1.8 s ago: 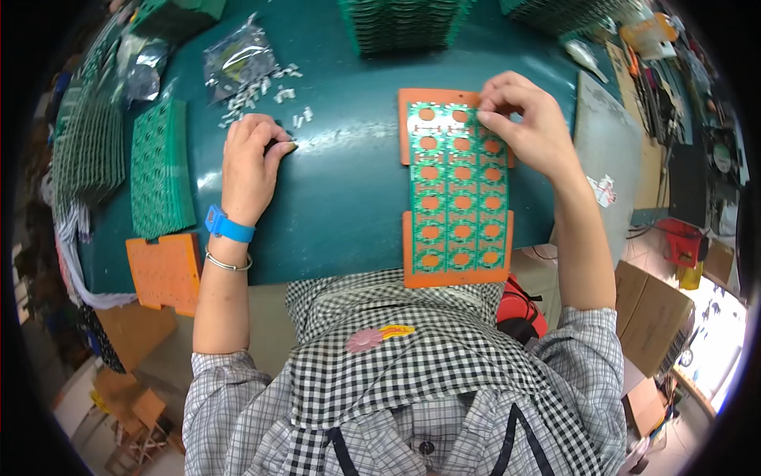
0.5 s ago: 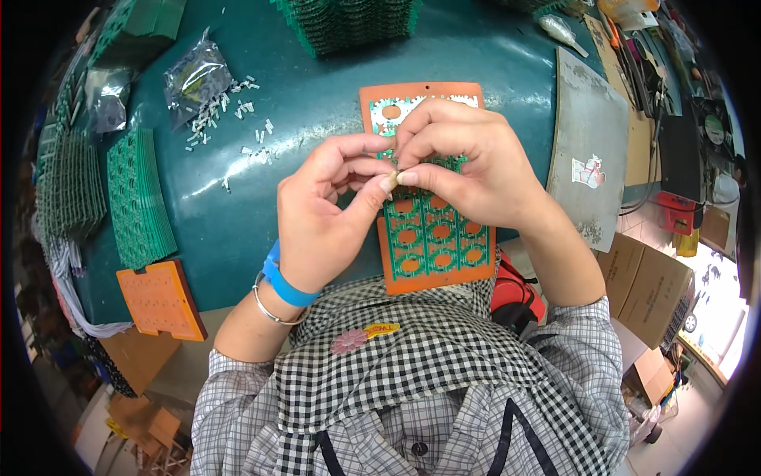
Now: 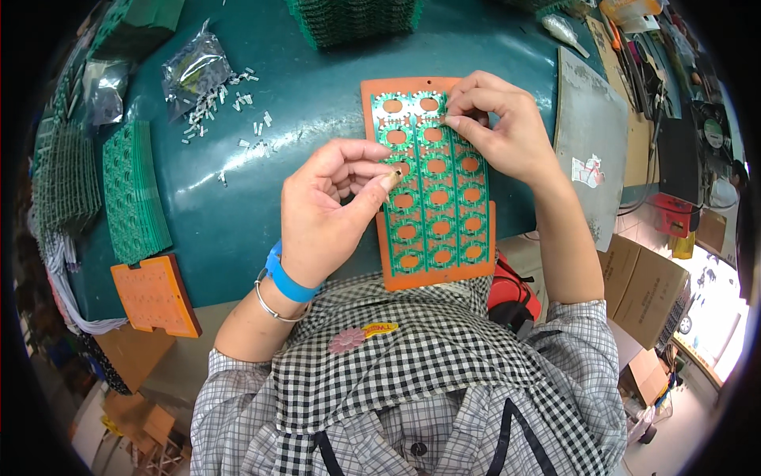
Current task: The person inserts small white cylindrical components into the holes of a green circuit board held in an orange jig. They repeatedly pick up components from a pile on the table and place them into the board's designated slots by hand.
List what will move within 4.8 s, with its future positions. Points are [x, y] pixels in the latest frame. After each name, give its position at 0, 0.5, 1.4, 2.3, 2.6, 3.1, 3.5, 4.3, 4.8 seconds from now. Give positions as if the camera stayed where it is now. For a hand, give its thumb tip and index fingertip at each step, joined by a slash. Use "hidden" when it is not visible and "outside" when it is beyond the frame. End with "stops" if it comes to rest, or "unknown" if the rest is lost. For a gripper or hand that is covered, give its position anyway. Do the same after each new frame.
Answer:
left hand: [386, 180]/[383, 152] [390, 184]/[386, 159] [391, 185]/[390, 159] [389, 196]/[388, 171] [393, 201]/[389, 177] [385, 196]/[378, 170] [384, 198]/[374, 174] [387, 200]/[377, 179] [388, 201]/[385, 183]
right hand: [452, 119]/[456, 115] [452, 116]/[454, 112] [442, 127]/[443, 110] [451, 146]/[456, 138] [448, 146]/[452, 134] [439, 148]/[445, 138] [442, 144]/[450, 136] [449, 145]/[453, 136] [437, 153]/[441, 140]

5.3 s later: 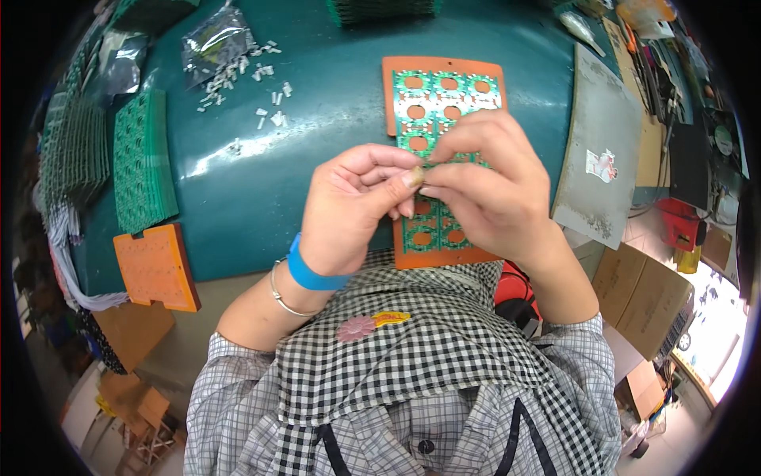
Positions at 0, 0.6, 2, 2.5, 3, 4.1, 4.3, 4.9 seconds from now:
left hand: [412, 174]/[415, 160] [283, 112]/[265, 118] [398, 174]/[398, 154] [409, 183]/[409, 164] [411, 190]/[413, 165] [420, 209]/[417, 193] [420, 209]/[416, 193] [425, 213]/[420, 196]
right hand: [435, 187]/[442, 176] [476, 164]/[477, 157] [467, 153]/[469, 146] [471, 156]/[473, 151] [463, 169]/[462, 153] [473, 194]/[478, 190] [474, 193]/[478, 189] [465, 198]/[468, 191]

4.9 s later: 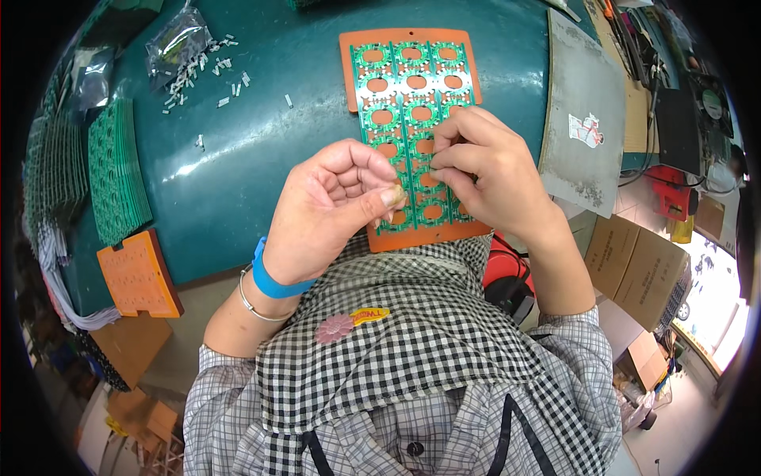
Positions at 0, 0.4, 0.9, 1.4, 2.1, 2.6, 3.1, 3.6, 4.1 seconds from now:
left hand: [394, 189]/[387, 172] [399, 200]/[397, 182] [390, 192]/[400, 181] [387, 194]/[396, 183] [396, 198]/[397, 158] [396, 195]/[403, 170] [389, 179]/[393, 159] [394, 175]/[398, 157] [385, 177]/[392, 155]
right hand: [440, 172]/[442, 164] [440, 194]/[451, 181] [451, 198]/[458, 193] [450, 196]/[459, 192] [437, 208]/[440, 187] [477, 49]/[484, 49] [461, 37]/[468, 37] [455, 37]/[462, 33] [450, 39]/[454, 36]

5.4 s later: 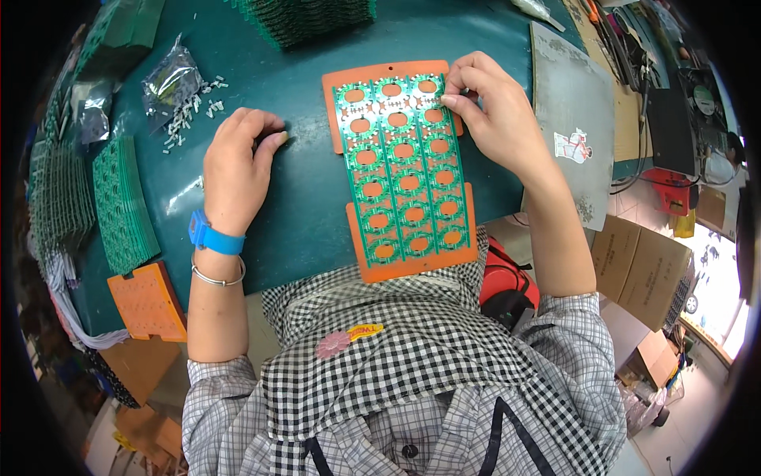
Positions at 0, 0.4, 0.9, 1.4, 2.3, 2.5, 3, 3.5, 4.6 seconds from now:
left hand: [278, 134]/[274, 126] [274, 131]/[271, 123] [269, 137]/[265, 131] [275, 149]/[277, 136] [354, 197]/[355, 171] [229, 114]/[210, 131] [249, 116]/[244, 115] [263, 131]/[266, 117] [342, 180]/[349, 160]
right hand: [449, 95]/[454, 91] [445, 94]/[447, 92] [445, 92]/[450, 88] [437, 93]/[447, 93] [406, 186]/[416, 172] [443, 142]/[455, 136] [456, 141]/[466, 136] [451, 129]/[462, 124] [440, 135]/[441, 125]

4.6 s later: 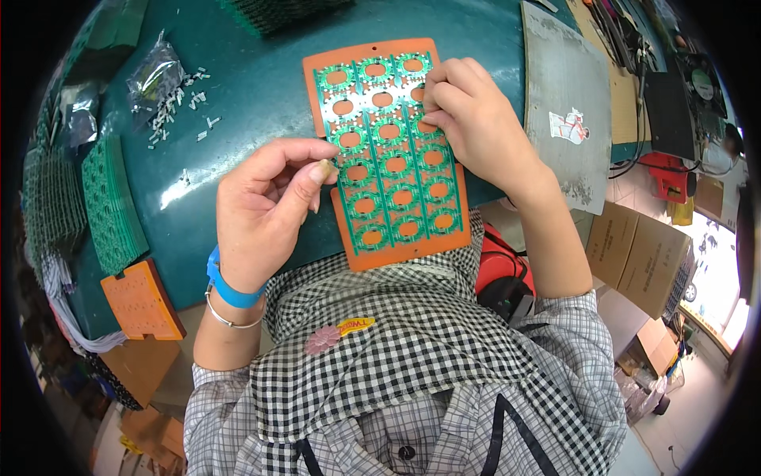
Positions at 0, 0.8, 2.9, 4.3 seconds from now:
left hand: [323, 164]/[330, 143] [363, 183]/[356, 149] [217, 119]/[211, 117] [295, 175]/[299, 142]
right hand: [428, 115]/[428, 104] [442, 141]/[447, 131] [447, 163]/[454, 157] [445, 179]/[449, 168]

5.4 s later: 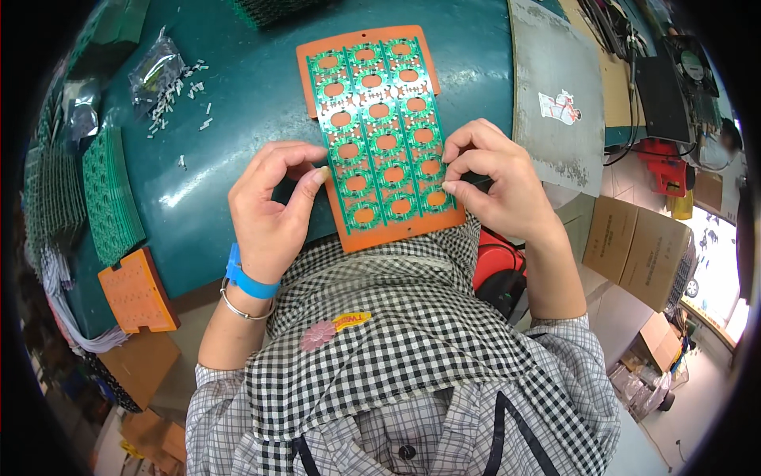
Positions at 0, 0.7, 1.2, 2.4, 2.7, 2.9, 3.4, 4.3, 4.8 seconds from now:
green circuit board panel: [383, 127] [383, 127] [383, 127] [383, 127] [383, 127] [383, 127] [376, 48] outside outside
grey metal plate with sticker: [558, 89] [558, 89] [561, 104] [424, 131] [551, 102] [550, 94] [576, 74] stops
left hand: [321, 172]/[318, 154] [314, 170]/[312, 157] [308, 160]/[309, 139] [338, 186]/[320, 121] [310, 158]/[308, 146] [323, 164]/[321, 158] [285, 93]/[281, 92] outside [97, 174]/[77, 174]
right hand: [451, 184]/[460, 179] [489, 152]/[489, 132] [617, 146]/[609, 128] [519, 147]/[519, 119] [606, 138]/[605, 122] [598, 130]/[606, 114] [475, 90]/[458, 60] outside [430, 14]/outside

